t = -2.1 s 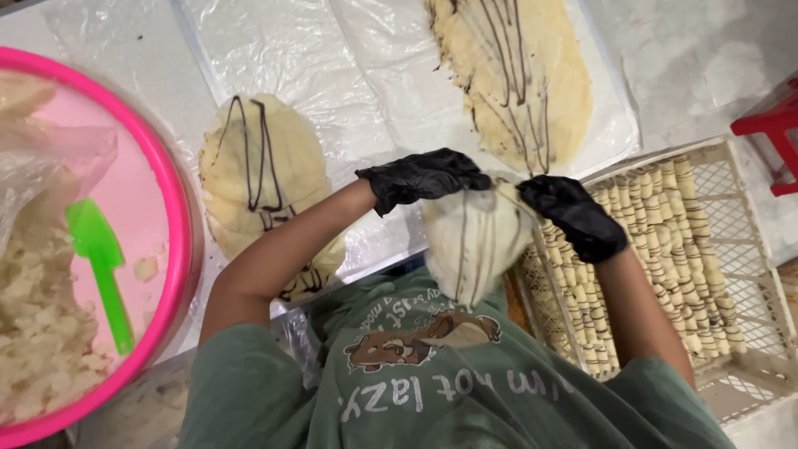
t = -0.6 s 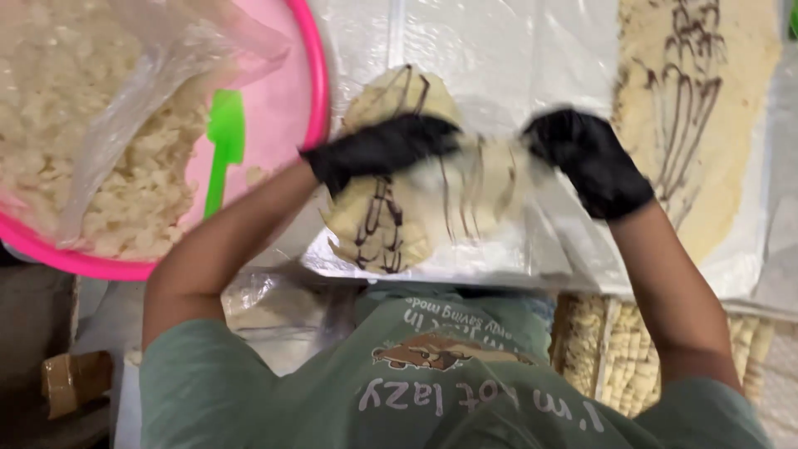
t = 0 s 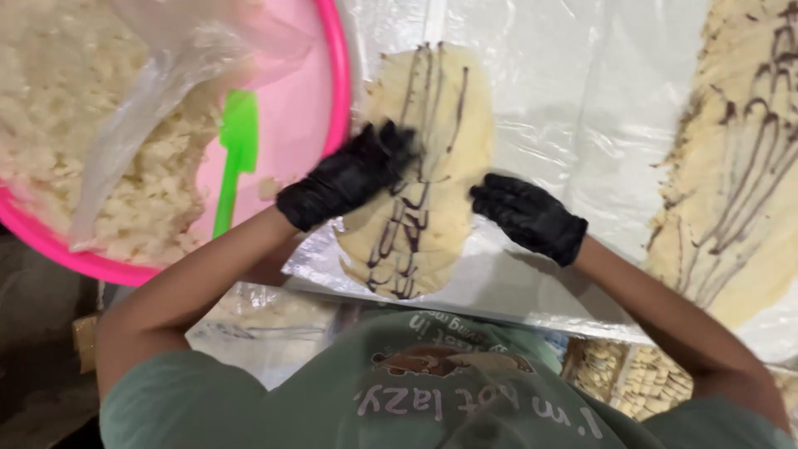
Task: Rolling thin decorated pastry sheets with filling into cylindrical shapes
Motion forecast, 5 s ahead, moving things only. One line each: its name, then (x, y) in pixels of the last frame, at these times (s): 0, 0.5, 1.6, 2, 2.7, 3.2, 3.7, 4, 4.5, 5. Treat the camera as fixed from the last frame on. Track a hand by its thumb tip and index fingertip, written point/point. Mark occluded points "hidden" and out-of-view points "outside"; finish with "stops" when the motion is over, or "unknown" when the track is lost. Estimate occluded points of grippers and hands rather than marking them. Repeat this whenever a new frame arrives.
thin chocolate-striped pastry sheet: (746, 172) (746, 172) (722, 197) (733, 202) (717, 209) (656, 350) (496, 87) (464, 22) (432, 55) (420, 93)
left hand: (410, 154)/(426, 128) (747, 125)/(786, 87) (782, 141)/outside (774, 155)/outside (676, 181)/(714, 190) (632, 341)/(656, 339) (437, 79)/(457, 60) outside (374, 15)/(386, 4) (345, 135)/(357, 131)
right hand: (499, 207)/(488, 186) outside (775, 155)/(782, 141) (794, 173)/outside (726, 254)/(737, 235) (705, 391)/(704, 367) (575, 88)/(571, 63) outside (493, 18)/(487, 9) (500, 207)/(486, 178)

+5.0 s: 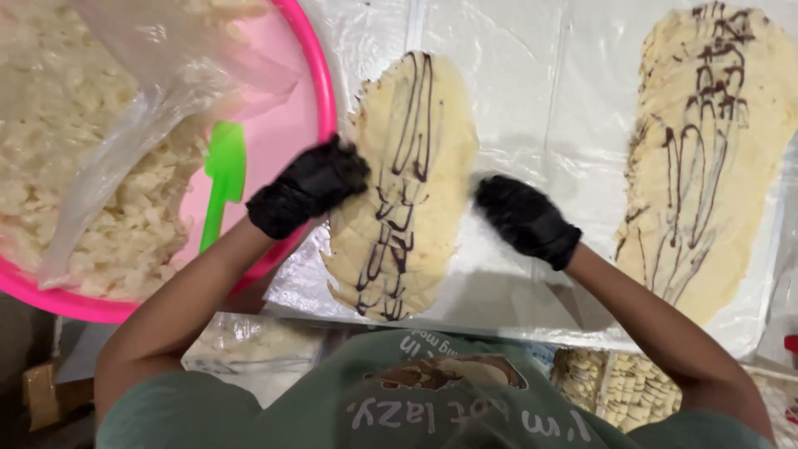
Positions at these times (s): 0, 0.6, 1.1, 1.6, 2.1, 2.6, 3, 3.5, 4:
thin chocolate-striped pastry sheet: (696, 181) (696, 181) (697, 190) (695, 205) (679, 280) (546, 250) (412, 81) (412, 111) (412, 111)
left hand: (351, 159)/(361, 156) (710, 139)/(730, 92) (710, 146)/(718, 96) (688, 180)/(720, 144) (630, 279)/(665, 280) (499, 200)/(537, 176) (385, 55)/(399, 44) (493, 104)/(507, 75) (701, 127)/(711, 82)
right hand: (496, 222)/(482, 196) (746, 137)/(767, 108) (723, 135)/(734, 121) (742, 170)/(744, 153) (693, 327)/(706, 316) (617, 207)/(609, 190) (471, 89)/(462, 79) (606, 161)/(621, 124) (704, 122)/(733, 89)

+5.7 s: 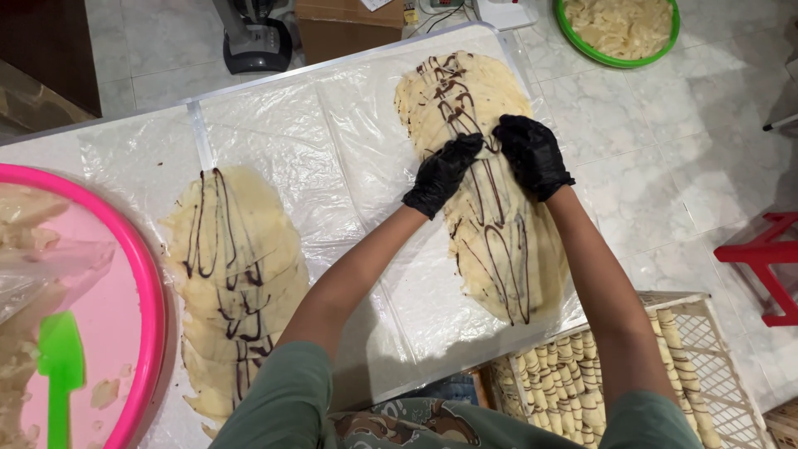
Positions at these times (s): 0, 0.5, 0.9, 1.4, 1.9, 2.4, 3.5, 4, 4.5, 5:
thin chocolate-striped pastry sheet: (491, 190) (491, 195) (500, 237) (492, 344) (405, 366) (382, 343) (376, 335) (393, 329) (393, 331) (391, 338)
left hand: (447, 144)/(464, 127) (471, 179)/(471, 158) (467, 259)/(484, 248) (466, 313)/(464, 309) (359, 347)/(370, 326) (351, 291)/(346, 269) (360, 354)/(355, 321) (383, 291)/(370, 270) (385, 287)/(376, 263) (384, 297)/(372, 276)
right hand: (501, 140)/(494, 124) (514, 171)/(503, 157) (528, 271)/(519, 254) (571, 341)/(532, 307) (449, 356)/(444, 323) (419, 295)/(415, 270) (380, 294)/(372, 269) (395, 295)/(387, 271) (388, 300)/(377, 278) (399, 300)/(387, 280)

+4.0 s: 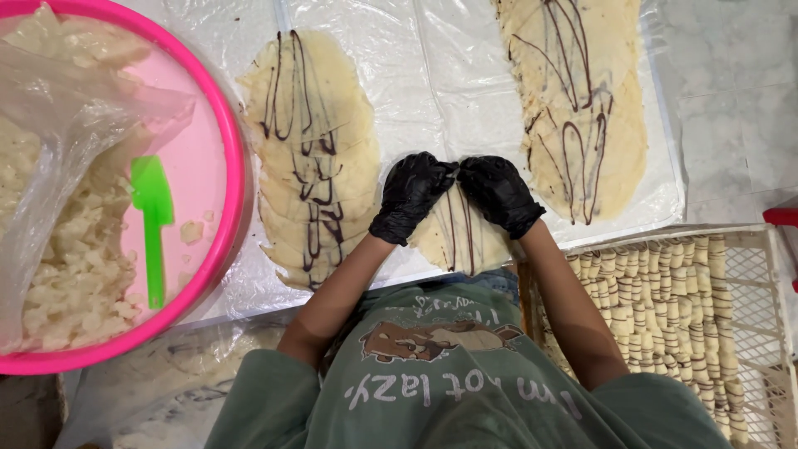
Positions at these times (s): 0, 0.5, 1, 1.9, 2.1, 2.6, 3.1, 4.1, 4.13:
left hand: (455, 179)/(440, 161) (455, 178)/(448, 154) (459, 182)/(450, 160) (459, 173)/(461, 153) (462, 171)/(464, 151) (488, 172)/(493, 149) (487, 159)/(499, 139) (447, 207)/(456, 187) (447, 207)/(457, 187)
right hand: (462, 188)/(457, 164) (458, 190)/(449, 167) (469, 190)/(461, 168) (469, 204)/(463, 187) (469, 203)/(464, 183) (471, 196)/(474, 172) (478, 213)/(479, 192) (505, 188)/(506, 170) (506, 189)/(506, 172)

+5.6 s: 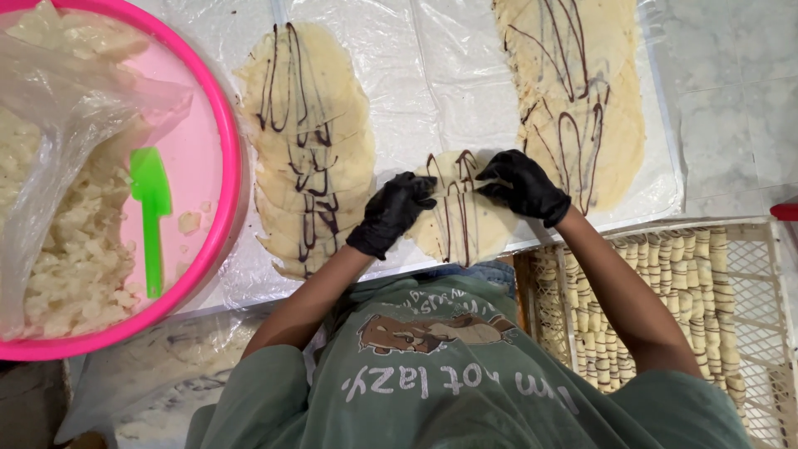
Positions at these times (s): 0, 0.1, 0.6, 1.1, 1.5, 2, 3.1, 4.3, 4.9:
thin chocolate-striped pastry sheet: (456, 224) (458, 224) (468, 233) (479, 281) (485, 308) (337, 203) (285, 63) stops
thin chocolate-striped pastry sheet: (453, 172) (453, 172) (453, 172) (453, 172) (453, 172) (453, 172) (453, 172) (434, 184) (355, 166)
left hand: (421, 184)/(424, 178) (426, 203)/(434, 191) (457, 244)/(475, 230) (452, 314)/(473, 299) (438, 288)/(458, 274) (269, 163)/(289, 148) (384, 135)/(381, 128) (392, 190)/(396, 176) (302, 131)/(319, 129)
right hand: (475, 190)/(474, 176) (478, 198)/(475, 184) (503, 235)/(496, 218) (529, 317)/(523, 301) (569, 282)/(548, 259) (385, 132)/(371, 134) (486, 136)/(483, 118) (478, 179)/(483, 148) (410, 118)/(398, 108)

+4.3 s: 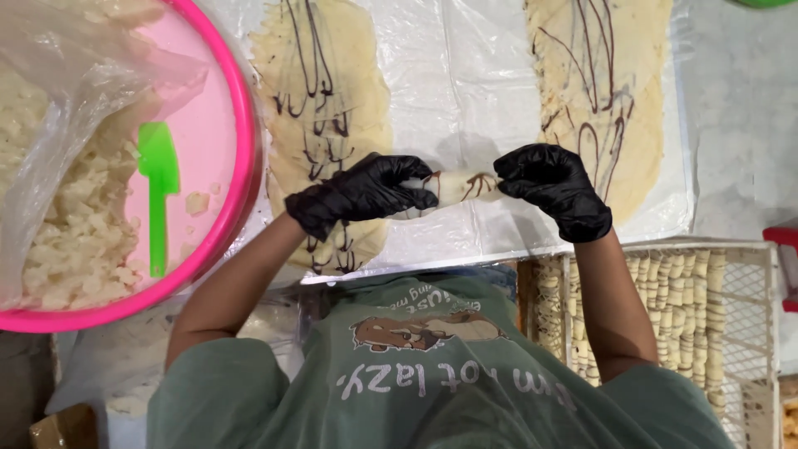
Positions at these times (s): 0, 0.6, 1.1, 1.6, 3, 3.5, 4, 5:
thin chocolate-striped pastry sheet: (459, 190) (383, 165) outside (319, 30) stops
thin chocolate-striped pastry sheet: (595, 55) (595, 55) (595, 55) (595, 55) (587, 63) (601, 61) (589, 58) (604, 74)
left hand: (415, 191)/(420, 178) (332, 125)/(349, 124) outside (327, 82)/(334, 80) (605, 2)/outside (596, 17)/outside (591, 6)/outside (552, 70)/(576, 52)
right hand: (500, 188)/(509, 156) (439, 120)/(426, 108) outside (484, 68)/(482, 39) (611, 3)/outside (620, 9)/outside outside (651, 69)/(652, 58)

